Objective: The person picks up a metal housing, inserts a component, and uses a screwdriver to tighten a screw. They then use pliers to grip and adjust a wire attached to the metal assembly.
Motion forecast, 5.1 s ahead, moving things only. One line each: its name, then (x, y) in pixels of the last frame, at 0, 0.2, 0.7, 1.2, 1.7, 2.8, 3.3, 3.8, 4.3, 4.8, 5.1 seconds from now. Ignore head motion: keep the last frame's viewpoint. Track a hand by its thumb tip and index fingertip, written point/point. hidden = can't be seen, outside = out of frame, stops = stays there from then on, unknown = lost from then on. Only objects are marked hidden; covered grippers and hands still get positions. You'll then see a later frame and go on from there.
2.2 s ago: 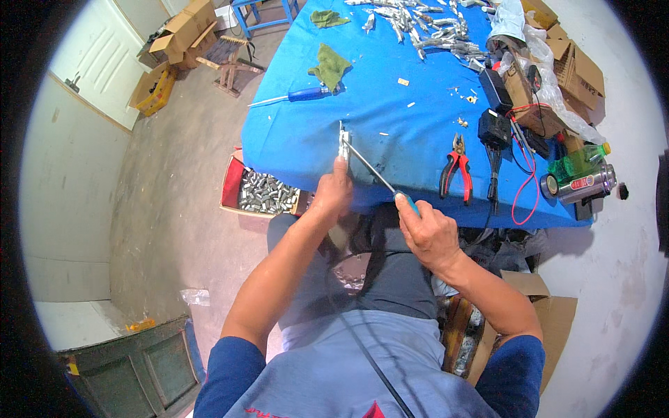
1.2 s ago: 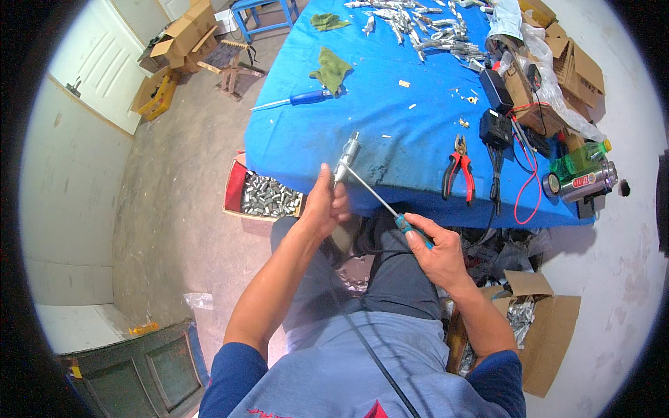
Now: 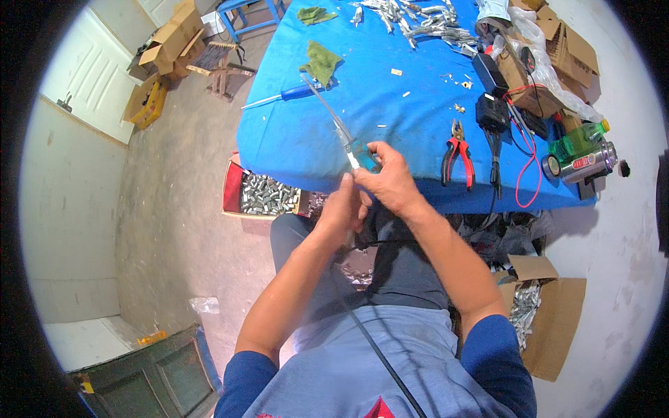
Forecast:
teal-handled screwdriver: (345, 130) (335, 131) (333, 141) (333, 136) (331, 134) (404, 121) (419, 203) (411, 191) (409, 185) (406, 186) (405, 190)
silver metal housing with wire: (349, 152) (348, 146) (348, 149) (351, 149) (349, 149) (355, 148) (355, 143) stops
left hand: (346, 173)/(363, 199) (329, 173)/(348, 199) (317, 146)/(316, 163) (333, 149)/(322, 148) (317, 136)/(314, 140) (341, 163)/(328, 158) (340, 159)/(330, 155) stops
right hand: (357, 169)/(363, 152) (372, 161)/(369, 145) (377, 155)/(365, 141) (378, 153)/(367, 144) (377, 153)/(366, 144) (420, 157)/(421, 138) (442, 241)/(441, 216) (436, 222)/(432, 200) (436, 214)/(431, 192) (431, 216)/(427, 196) (431, 219)/(427, 201)

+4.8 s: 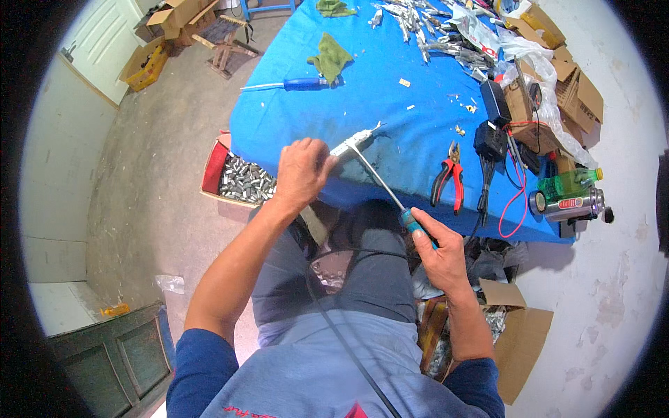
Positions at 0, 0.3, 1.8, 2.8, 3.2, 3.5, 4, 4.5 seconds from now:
teal-handled screwdriver: (396, 200) (394, 204) (393, 184) (398, 185) (391, 180) (392, 178) (398, 174) (401, 182)
silver metal housing with wire: (350, 143) (351, 142) (347, 137) (348, 137) (335, 137) (341, 138) (340, 140) (345, 142)
right hand: (417, 233)/(416, 213) (416, 237)/(414, 218) (420, 213)/(416, 195) (423, 214)/(420, 196) (415, 211)/(412, 189) (415, 207)/(412, 184) (425, 206)/(422, 184) (428, 209)/(422, 190)

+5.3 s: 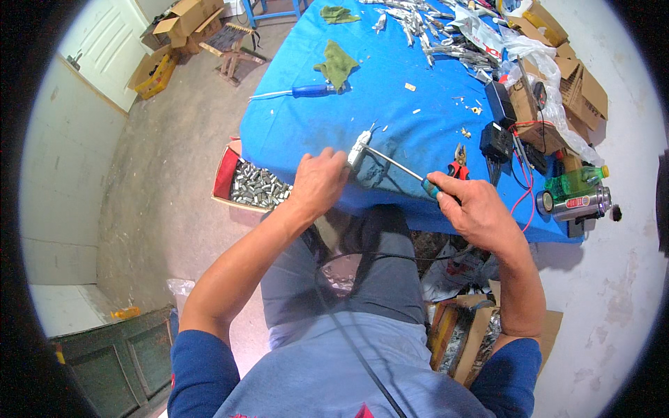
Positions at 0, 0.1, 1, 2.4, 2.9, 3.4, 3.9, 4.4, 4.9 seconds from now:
teal-handled screwdriver: (413, 173) (414, 173) (415, 190) (414, 188) (407, 219) (406, 194) (410, 189) (399, 195) (402, 196)
left hand: (345, 171)/(338, 167) (345, 171)/(338, 167) (343, 170)/(335, 165) (340, 167)/(332, 164) (339, 169)/(331, 166) (342, 167)/(333, 165) (342, 168)/(333, 166) (339, 166)/(331, 163) (361, 182)/(342, 181)
right hand: (442, 196)/(433, 180) (442, 192)/(432, 179) (442, 214)/(436, 197) (438, 213)/(432, 194) (434, 248)/(428, 231) (433, 224)/(429, 207) (436, 211)/(430, 199) (425, 214)/(415, 204) (427, 213)/(418, 202)

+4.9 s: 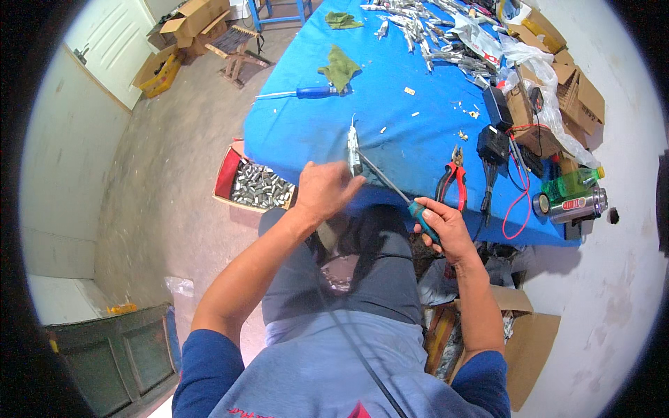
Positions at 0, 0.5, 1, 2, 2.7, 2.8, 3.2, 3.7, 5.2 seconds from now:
teal-handled screwdriver: (400, 194) (404, 187) (404, 187) (403, 208) (409, 208) (410, 209) (409, 209) (409, 208) (412, 204)
silver metal housing with wire: (353, 152) (354, 149) (362, 159) (361, 160) (365, 160) (365, 160) (365, 158) (365, 159) (370, 152)
left hand: (361, 180)/(343, 179) (340, 128)/(330, 129) (346, 142)/(337, 136) (344, 174)/(328, 167) (356, 178)/(343, 175) (356, 178)/(343, 176) (357, 177)/(344, 175) (358, 178)/(345, 176) (365, 174)/(352, 174)
right hand: (425, 211)/(416, 201) (429, 202)/(420, 192) (428, 201)/(420, 191) (425, 237)/(419, 218) (430, 238)/(424, 217) (431, 238)/(424, 217) (433, 234)/(424, 217) (435, 238)/(426, 215) (434, 224)/(425, 212)

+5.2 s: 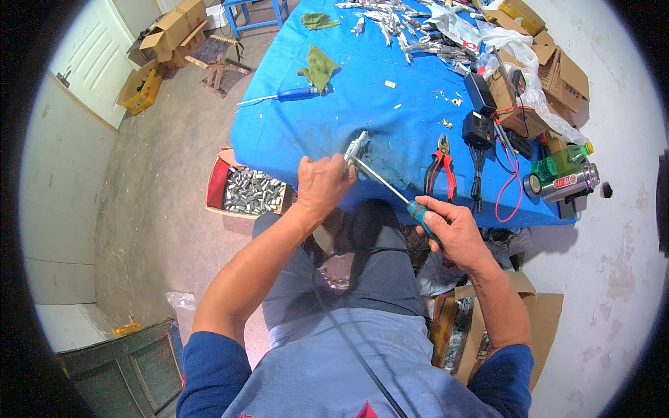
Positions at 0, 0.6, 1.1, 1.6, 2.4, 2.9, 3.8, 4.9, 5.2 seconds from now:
teal-handled screwdriver: (401, 196) (409, 199) (408, 195) (407, 182) (412, 171) (415, 178) (410, 174) (412, 187) (410, 185)
left hand: (352, 171)/(340, 172) (356, 177)/(344, 178) (353, 177)/(340, 178) (356, 169)/(344, 174) (355, 164)/(341, 169) (359, 169)/(344, 174) (357, 158)/(342, 163) stops
right hand: (425, 214)/(415, 203) (435, 217)/(424, 205) (434, 211)/(423, 200) (429, 198)/(421, 181) (434, 182)/(427, 175) (438, 192)/(429, 183) (431, 187)/(422, 180) (433, 206)/(424, 193) (430, 204)/(420, 191)

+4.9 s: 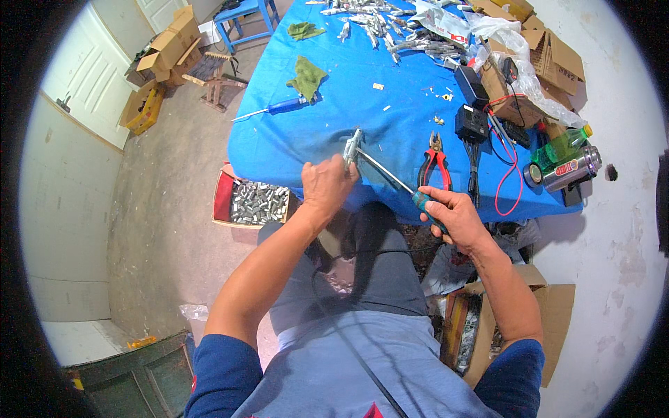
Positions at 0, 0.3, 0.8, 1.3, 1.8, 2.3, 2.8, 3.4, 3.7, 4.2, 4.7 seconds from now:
teal-handled screwdriver: (406, 188) (402, 186) (407, 158) (406, 163) (393, 173) (407, 172) (411, 165) (390, 185) (379, 197) (408, 189) (404, 197)
left hand: (352, 166)/(338, 173) (351, 167)/(338, 173) (352, 166)/(339, 173) (353, 161)/(341, 166) (348, 164)/(336, 171) (350, 163)/(335, 169) (353, 165)/(339, 172) (347, 157)/(335, 163) (346, 155)/(331, 161) (356, 178)/(341, 184) (357, 177)/(343, 181)
right hand: (427, 206)/(419, 193) (423, 203)/(413, 191) (427, 164)/(416, 157) (422, 171)/(414, 167) (410, 194)/(410, 184) (426, 177)/(415, 173) (427, 174)/(419, 166) (412, 192)/(401, 189) (400, 207)/(386, 203) (422, 215)/(421, 196) (422, 215)/(419, 201)

